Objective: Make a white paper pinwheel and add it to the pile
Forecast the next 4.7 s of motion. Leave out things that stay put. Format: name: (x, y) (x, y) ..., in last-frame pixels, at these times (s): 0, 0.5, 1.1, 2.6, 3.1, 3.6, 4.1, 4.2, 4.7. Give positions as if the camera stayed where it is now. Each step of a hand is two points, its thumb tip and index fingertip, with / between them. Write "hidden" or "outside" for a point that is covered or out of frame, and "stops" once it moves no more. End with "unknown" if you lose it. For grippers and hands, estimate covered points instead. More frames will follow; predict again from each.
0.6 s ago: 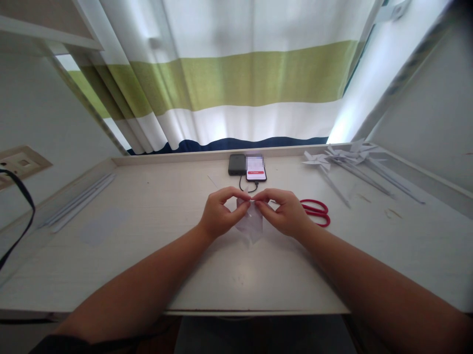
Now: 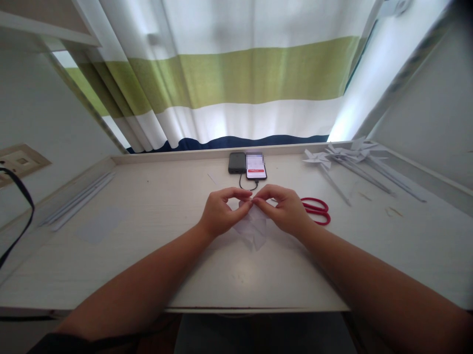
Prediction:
red-handled scissors: (310, 209) (310, 209) (310, 209) (310, 209) (310, 209) (306, 212) (311, 230) (311, 232) (323, 186)
left hand: (251, 204)/(252, 196) (250, 201)/(251, 194) (251, 201)/(251, 195) (252, 203)/(251, 198) (250, 204)/(251, 203) (245, 201)/(246, 204) (247, 202)/(248, 204) (248, 203)/(249, 205) (253, 207)/(252, 210)
right hand: (256, 201)/(255, 203) (255, 200)/(255, 201) (258, 201)/(251, 199) (258, 203)/(256, 204) (256, 204)/(257, 207) (298, 200)/(296, 201) (333, 237)/(318, 241) (330, 239)/(317, 243) (311, 172)/(312, 173)

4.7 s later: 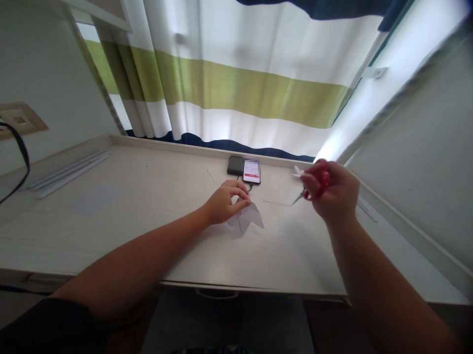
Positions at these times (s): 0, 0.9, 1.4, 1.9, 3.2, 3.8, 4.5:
white folded paper pinwheel: (245, 215) (251, 227) (252, 227) (253, 228) stops
red-handled scissors: (310, 188) (291, 191) stops
left hand: (250, 203)/(249, 205) (260, 214)/(259, 216) stops
right hand: (302, 180)/(302, 181) (311, 173)/(291, 183) (309, 176)/(291, 185) (311, 178)/(289, 185) (306, 172)/(288, 188) (303, 170)/(288, 188) (317, 169)/(290, 186)

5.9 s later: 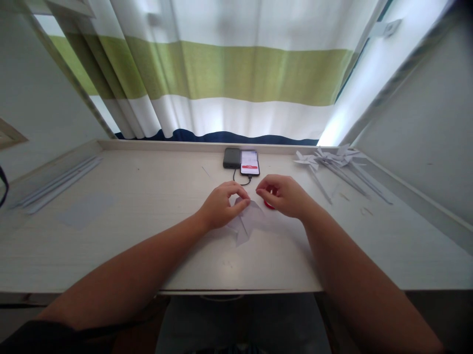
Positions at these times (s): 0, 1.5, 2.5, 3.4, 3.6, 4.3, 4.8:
white folded paper pinwheel: (246, 218) (255, 186) (245, 191) (243, 193) stops
left hand: (248, 201)/(249, 203) (247, 198)/(243, 184) (245, 194)/(245, 187) (244, 194)/(244, 184) (244, 194)/(245, 186) (244, 192)/(245, 188) (244, 193)/(246, 191)
right hand: (261, 193)/(259, 195) (265, 175)/(266, 180) (252, 195)/(245, 193) (248, 196)/(244, 194) (248, 196)/(245, 193) (250, 196)/(246, 192) (248, 196)/(249, 197)

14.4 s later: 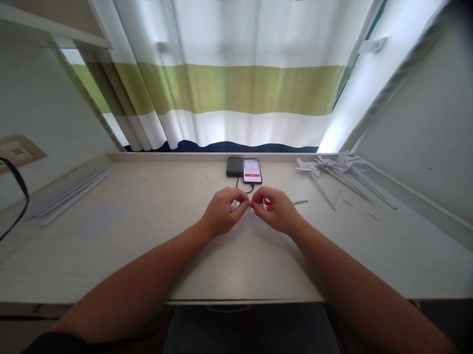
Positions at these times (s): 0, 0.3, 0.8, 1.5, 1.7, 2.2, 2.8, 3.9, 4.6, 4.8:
white folded paper pinwheel: (248, 206) (248, 207) (247, 207) (246, 206) (246, 205) (248, 205) (254, 208) (256, 201) (254, 212) (254, 213)
red-handled scissors: (276, 205) (276, 205) (276, 205) (281, 204) (280, 205) (294, 174) (307, 180) (324, 187) (303, 201) (303, 202)
left hand: (248, 203)/(248, 206) (248, 205)/(249, 205) (248, 207)/(250, 208) (245, 204)/(245, 206) (246, 202)/(245, 205) (249, 204)/(246, 207) (252, 209)/(253, 209) (253, 212)/(253, 214) (253, 216)/(253, 207) (255, 217)/(254, 208)
right hand: (254, 206)/(255, 208) (255, 205)/(255, 208) (254, 206)/(254, 209) (289, 206)/(279, 202) (281, 207)/(275, 202) (286, 176)/(290, 173) (337, 166)/(304, 170) (383, 166)/(317, 175) (333, 219)/(291, 194) (336, 224)/(293, 196)

